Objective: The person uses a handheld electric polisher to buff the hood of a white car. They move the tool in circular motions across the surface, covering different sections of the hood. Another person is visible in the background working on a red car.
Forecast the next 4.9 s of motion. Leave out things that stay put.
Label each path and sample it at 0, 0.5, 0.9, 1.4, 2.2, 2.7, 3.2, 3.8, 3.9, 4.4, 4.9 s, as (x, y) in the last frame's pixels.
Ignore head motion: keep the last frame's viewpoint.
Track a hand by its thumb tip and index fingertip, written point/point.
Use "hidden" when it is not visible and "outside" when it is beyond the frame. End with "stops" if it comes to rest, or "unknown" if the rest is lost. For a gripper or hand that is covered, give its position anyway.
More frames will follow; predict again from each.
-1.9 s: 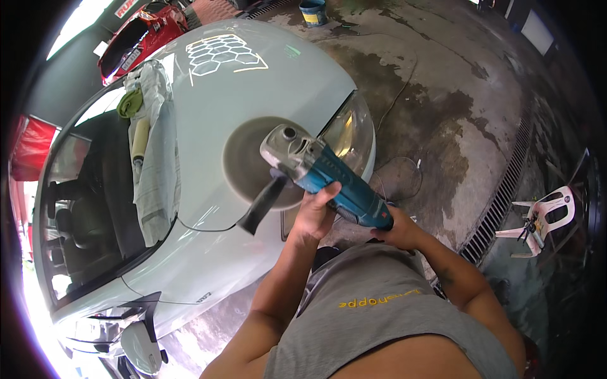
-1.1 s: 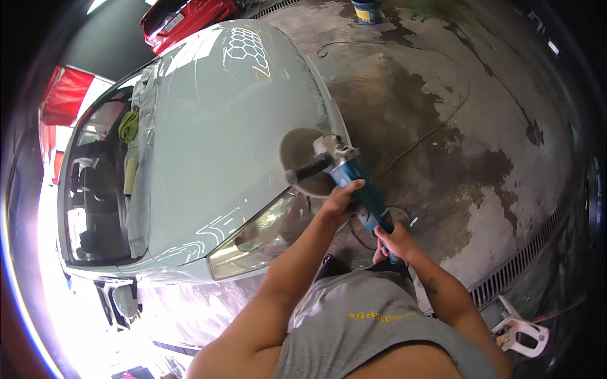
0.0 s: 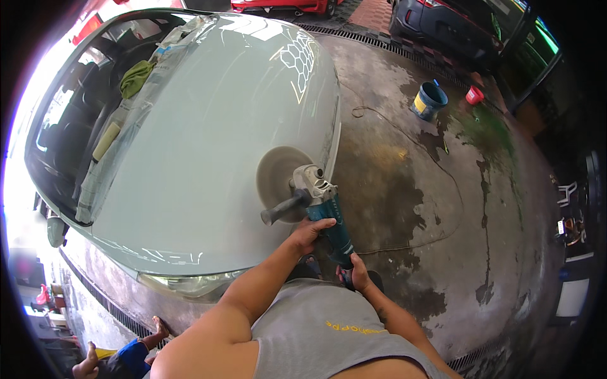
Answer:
teal electric polisher: (319, 199) (337, 147) (342, 97) (316, 144) (298, 136) (322, 83) (292, 84) (240, 174) (237, 186) (275, 114) (292, 66)
left hand: (334, 221)/(334, 215) (355, 159)/(349, 156) (357, 102)/(356, 107) (339, 156)/(338, 149) (319, 150)/(322, 143) (340, 86)/(341, 90) (308, 84)/(313, 88) (259, 181)/(260, 160) (257, 196)/(252, 171) (293, 117)/(296, 112) (301, 68)/(308, 74)
right hand: (354, 253)/(339, 256) (362, 197)/(348, 210) (373, 136)/(366, 153) (368, 175)/(356, 181) (351, 182)/(347, 170) (359, 128)/(355, 125) (354, 119)/(344, 114) (325, 194)/(307, 171) (318, 197)/(303, 178) (340, 143)/(329, 143) (341, 90)/(333, 101)

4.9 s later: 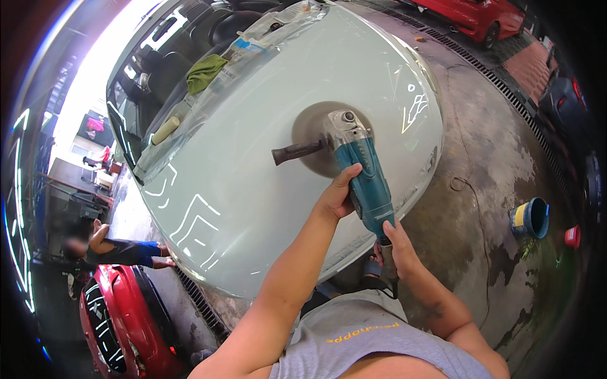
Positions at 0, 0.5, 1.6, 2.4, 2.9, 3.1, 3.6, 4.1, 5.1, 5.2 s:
teal electric polisher: (352, 152) (330, 148) (246, 248) (333, 205) (399, 181) (387, 197) (301, 258) (312, 255) (349, 254) (374, 232)
left hand: (357, 164)/(372, 168) (339, 165)/(355, 167) (221, 265)/(217, 262) (306, 228)/(293, 214) (377, 195)/(364, 187) (364, 216)/(350, 210) (276, 286)/(270, 273) (285, 279)/(275, 266) (339, 282)/(327, 267) (366, 262)/(355, 244)
right hand: (386, 222)/(377, 221) (376, 218)/(371, 223) (292, 314)/(296, 295) (369, 272)/(384, 246) (412, 252)/(418, 239) (403, 265)/(409, 253) (341, 307)/(352, 286) (351, 300)/(361, 278) (381, 291)/(385, 270) (394, 279)/(401, 261)

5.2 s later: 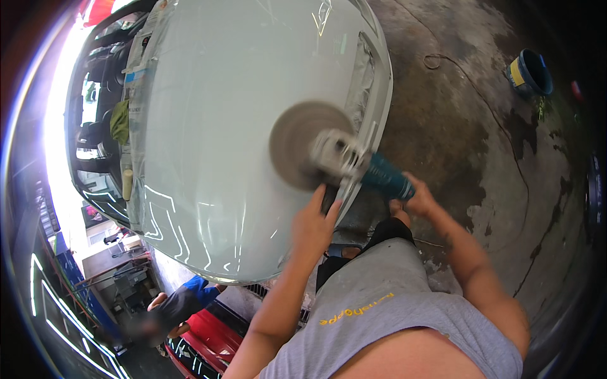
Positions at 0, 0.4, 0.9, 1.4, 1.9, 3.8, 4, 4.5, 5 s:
teal electric polisher: (345, 159) (360, 149) (309, 245) (349, 167) (366, 143) (319, 219) (279, 245) (313, 200) (349, 123)
left hand: (340, 201)/(321, 187) (346, 192)/(332, 175) (296, 285)/(286, 270) (331, 216)/(322, 194) (349, 186)/(339, 167) (296, 262)/(289, 243) (262, 277)/(255, 262) (288, 240)/(279, 220) (322, 154)/(315, 137)
right hand: (400, 197)/(399, 174) (395, 204)/(395, 187) (353, 265)/(354, 251) (380, 216)/(383, 204) (397, 202)/(400, 200) (365, 257)/(371, 248) (337, 279)/(342, 262) (379, 238)/(372, 233) (412, 179)/(400, 180)

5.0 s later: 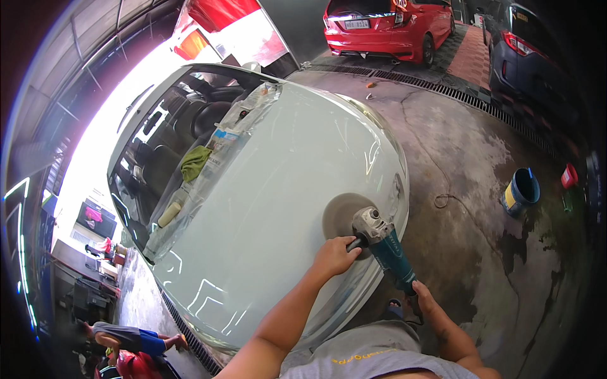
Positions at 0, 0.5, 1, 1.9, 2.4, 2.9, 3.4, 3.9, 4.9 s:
teal electric polisher: (377, 235) (357, 260) (304, 302) (366, 255) (365, 247) (363, 248) (368, 253) (360, 257) (372, 243)
left hand: (358, 250)/(354, 239) (332, 279)/(328, 266) (279, 325)/(276, 311) (344, 271)/(340, 259) (347, 266)/(340, 254) (345, 270)/(338, 257) (350, 275)/(342, 263) (341, 280)/(334, 267) (354, 264)/(345, 252)
right hand: (415, 281)/(404, 285) (399, 303)/(390, 302) (354, 342)/(349, 338) (401, 299)/(389, 305) (404, 289)/(396, 300) (400, 291)/(392, 296) (403, 297)/(396, 300) (401, 298)/(393, 299) (413, 280)/(403, 285)

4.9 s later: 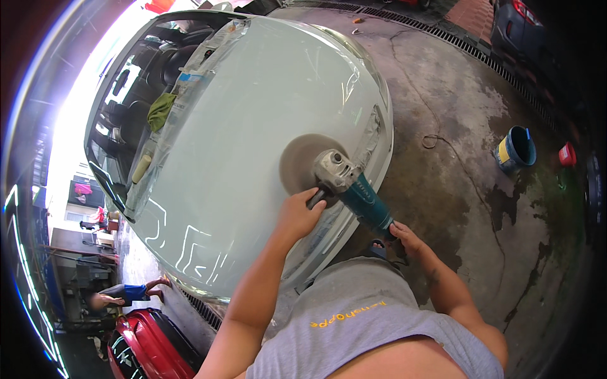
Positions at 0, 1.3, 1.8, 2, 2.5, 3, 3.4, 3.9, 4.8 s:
teal electric polisher: (344, 180) (310, 251) (293, 270) (320, 239) (375, 180) (309, 260) (248, 271) (340, 178) (265, 262)
left hand: (322, 203)/(314, 190) (286, 285)/(282, 268) (268, 304)/(265, 289) (292, 277)/(289, 261) (352, 198)/(347, 189) (283, 294)/(279, 279) (229, 297)/(226, 287) (310, 190)/(306, 188) (232, 288)/(229, 275)
right hand: (391, 224)/(381, 228) (337, 291)/(345, 280) (327, 301)/(335, 292) (343, 286)/(350, 279) (390, 241)/(394, 236) (342, 298)/(350, 288) (300, 311)/(311, 296) (382, 232)/(389, 238) (303, 311)/(320, 293)

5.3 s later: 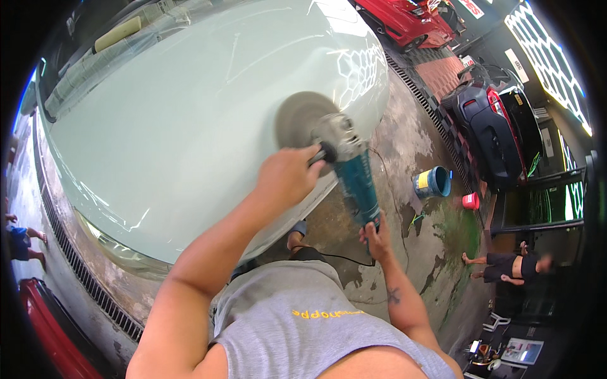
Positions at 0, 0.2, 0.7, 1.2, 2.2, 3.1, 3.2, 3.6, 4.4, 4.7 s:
teal electric polisher: (345, 152) (377, 125) (360, 160) (290, 211) (344, 169) (266, 177) (306, 163) (359, 101) (311, 158) (252, 188)
left hand: (320, 165)/(316, 150) (359, 117)/(354, 110) (347, 160)/(341, 153) (258, 246)/(254, 225) (319, 167)/(317, 153) (229, 204)/(223, 184) (274, 178)/(269, 161) (337, 91)/(332, 86) (281, 170)/(276, 157) (212, 227)/(204, 207)
right hand: (368, 220)/(370, 209) (394, 181)/(388, 182) (379, 227)/(370, 224) (322, 278)/(330, 256) (351, 234)/(348, 232) (312, 252)/(322, 224) (334, 243)/(343, 222) (386, 164)/(377, 171) (352, 231)/(345, 226) (310, 262)/(315, 235)

